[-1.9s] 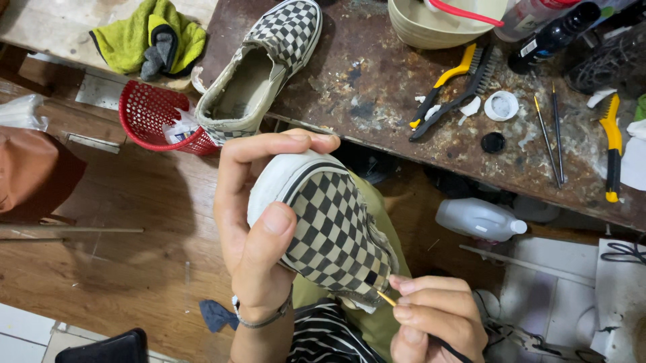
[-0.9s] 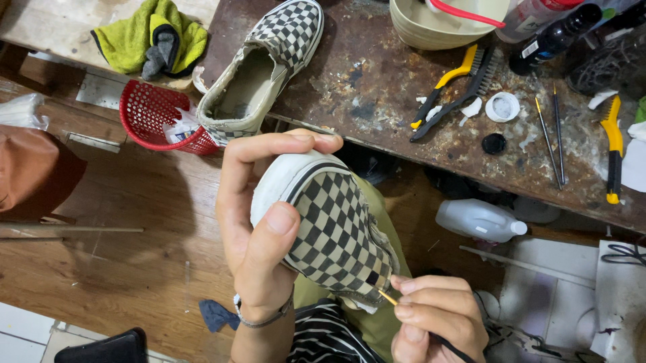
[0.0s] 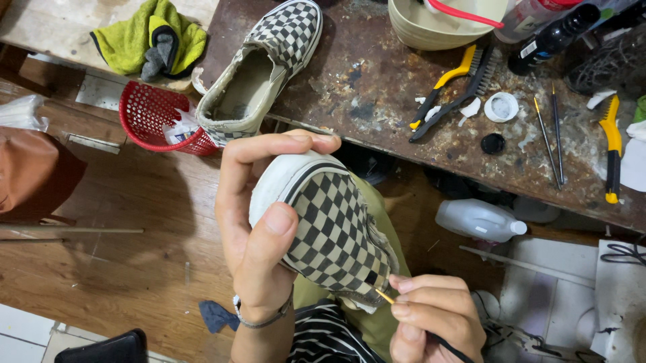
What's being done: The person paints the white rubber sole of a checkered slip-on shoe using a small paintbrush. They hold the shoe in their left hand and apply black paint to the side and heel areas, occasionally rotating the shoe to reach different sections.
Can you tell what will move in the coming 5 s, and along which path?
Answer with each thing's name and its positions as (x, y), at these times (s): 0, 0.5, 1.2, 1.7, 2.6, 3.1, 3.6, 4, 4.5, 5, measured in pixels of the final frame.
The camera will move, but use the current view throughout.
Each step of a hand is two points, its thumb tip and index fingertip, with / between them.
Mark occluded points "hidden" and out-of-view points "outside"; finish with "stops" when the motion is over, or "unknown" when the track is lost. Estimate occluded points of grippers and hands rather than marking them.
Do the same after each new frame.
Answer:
checkered slip-on shoe: (329, 228) (330, 228) (331, 229) (331, 232) (298, 307) outside (301, 288) (316, 302) (321, 316) (323, 321)
thin black-handled paintbrush: (444, 343) (444, 343) (449, 341) (471, 335) (502, 316) outside (428, 175) (404, 159) (408, 159) (416, 176)
left hand: (285, 215)/(298, 150) (288, 215)/(299, 150) (290, 217)/(301, 151) (284, 221)/(295, 154) outside/(198, 353) outside outside/(185, 316) (220, 337)/(258, 242) outside/(337, 246) (307, 355)/(374, 258)
right hand: (412, 321)/(401, 310) (411, 319)/(401, 308) (414, 316)/(405, 304) (446, 318)/(432, 309) (473, 298)/(467, 286) (462, 326)/(457, 301) (417, 148)/(407, 107) (384, 136)/(361, 107) (384, 137)/(362, 110) (398, 151)/(376, 119)

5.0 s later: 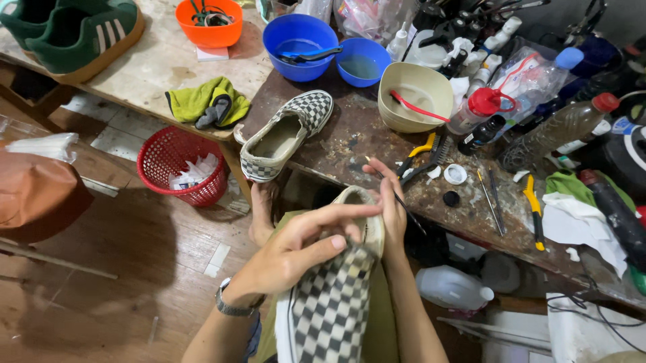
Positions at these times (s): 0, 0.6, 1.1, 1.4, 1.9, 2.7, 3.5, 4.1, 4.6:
checkered slip-on shoe: (335, 280) (333, 265) (334, 256) (335, 254) stops
thin black-handled paintbrush: (398, 199) (431, 277) (433, 280) (436, 277) (435, 274) stops
left hand: (346, 242)/(377, 211) (337, 215)/(347, 185) (342, 213)/(350, 185) (344, 214)/(353, 186) stops
right hand: (386, 180)/(372, 162) (403, 260)/(399, 255) (401, 267)/(392, 270) (399, 264)/(392, 271) (400, 263)/(390, 269) stops

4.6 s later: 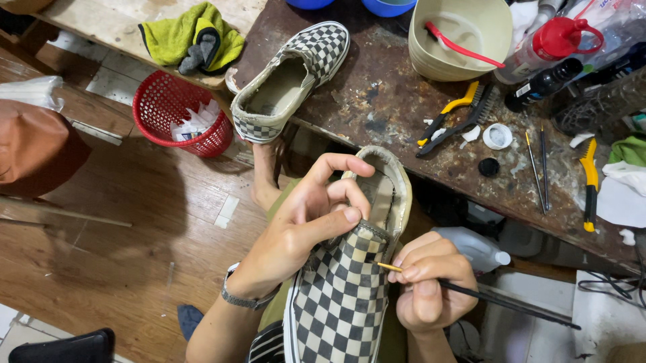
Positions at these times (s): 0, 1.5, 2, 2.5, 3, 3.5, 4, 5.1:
thin black-handled paintbrush: (476, 294) (479, 293) (479, 293) (479, 292) (481, 291) (480, 289) (482, 289) (489, 289)

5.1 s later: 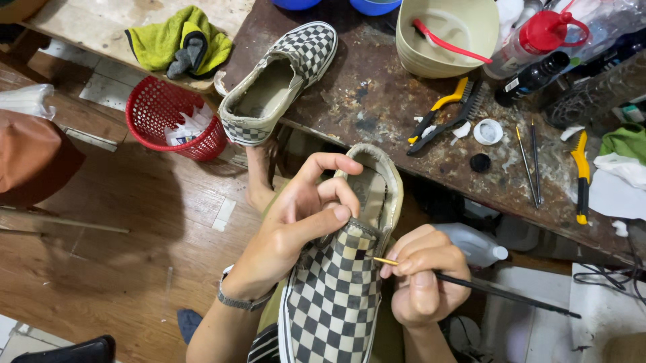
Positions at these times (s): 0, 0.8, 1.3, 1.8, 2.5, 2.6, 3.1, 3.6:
checkered slip-on shoe: (340, 258) (340, 264) (340, 263) (343, 265) (352, 234) (355, 231) (360, 222) (349, 232)
thin black-handled paintbrush: (473, 285) (464, 314) (461, 312) (513, 301) outside outside outside (522, 203)
left hand: (349, 208)/(358, 171) (347, 210)/(358, 170) (347, 209)/(357, 170) (346, 210)/(355, 172) (340, 189)/(346, 158) (343, 190)/(350, 159) (350, 184)/(359, 162) (354, 186)/(360, 167)
right hand: (420, 265)/(404, 272) (412, 285)/(399, 280) (411, 281)/(398, 276) (476, 275)/(466, 270) outside outside outside (518, 214)/(516, 177)

